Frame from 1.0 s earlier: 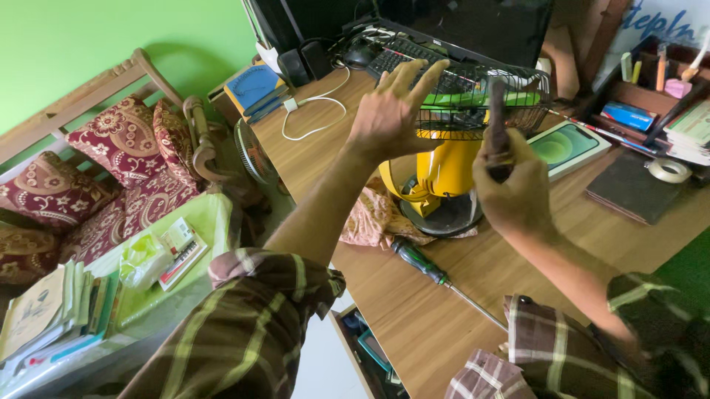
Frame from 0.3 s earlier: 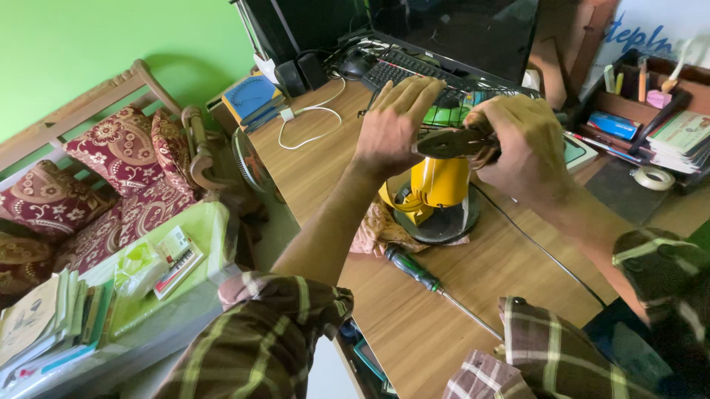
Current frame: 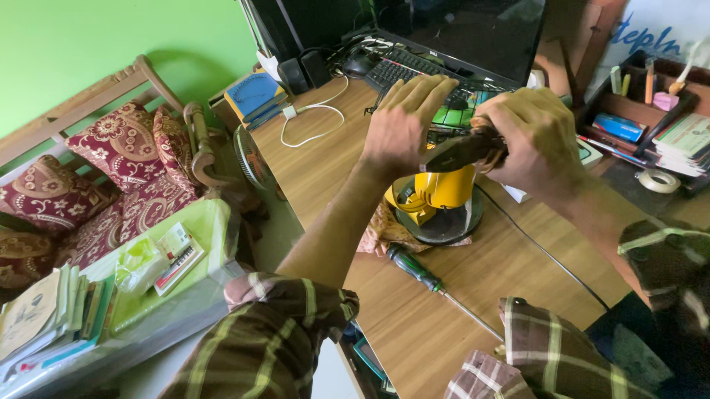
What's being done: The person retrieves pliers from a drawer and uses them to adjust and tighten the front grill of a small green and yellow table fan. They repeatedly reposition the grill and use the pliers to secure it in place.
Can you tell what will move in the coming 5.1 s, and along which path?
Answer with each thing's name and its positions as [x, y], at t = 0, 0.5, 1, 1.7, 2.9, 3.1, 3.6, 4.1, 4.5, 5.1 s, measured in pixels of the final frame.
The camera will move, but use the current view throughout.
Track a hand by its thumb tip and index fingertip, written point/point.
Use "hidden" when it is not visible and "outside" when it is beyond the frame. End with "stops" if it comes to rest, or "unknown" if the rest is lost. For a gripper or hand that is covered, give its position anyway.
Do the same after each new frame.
metal pliers with black and orange handles: [477, 149] [505, 121] [504, 131] [488, 156] [513, 123] [515, 105] [509, 102] [522, 113] [505, 184] [502, 175]
left hand: [464, 145]/[448, 79] [460, 170]/[461, 67] [455, 165]/[470, 72] [470, 171]/[468, 78] [450, 165]/[463, 82] [452, 166]/[462, 79] [451, 154]/[451, 69] [440, 137]/[447, 77] [442, 149]/[445, 74] [440, 152]/[444, 75]
right hand: [469, 146]/[483, 120] [479, 129]/[505, 116] [492, 135]/[507, 120] [480, 133]/[498, 133] [486, 143]/[519, 110] [484, 143]/[515, 82] [480, 135]/[516, 89] [490, 127]/[531, 97] [479, 198]/[491, 201] [491, 185]/[506, 194]

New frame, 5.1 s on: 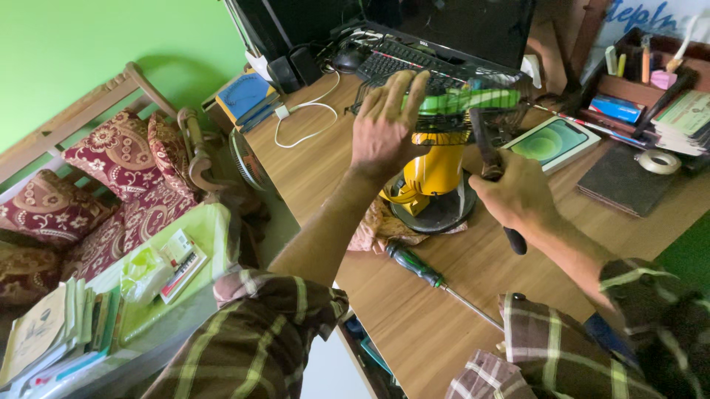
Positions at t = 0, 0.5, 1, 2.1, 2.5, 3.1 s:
metal pliers with black and orange handles: [490, 166] [486, 167] [472, 169] [463, 177] [470, 174] [492, 119]
right hand: [480, 177]/[496, 184] [468, 179]/[480, 184] [443, 175]/[458, 180] [447, 188]/[453, 192] [446, 179]/[456, 182] [466, 131]/[499, 114]

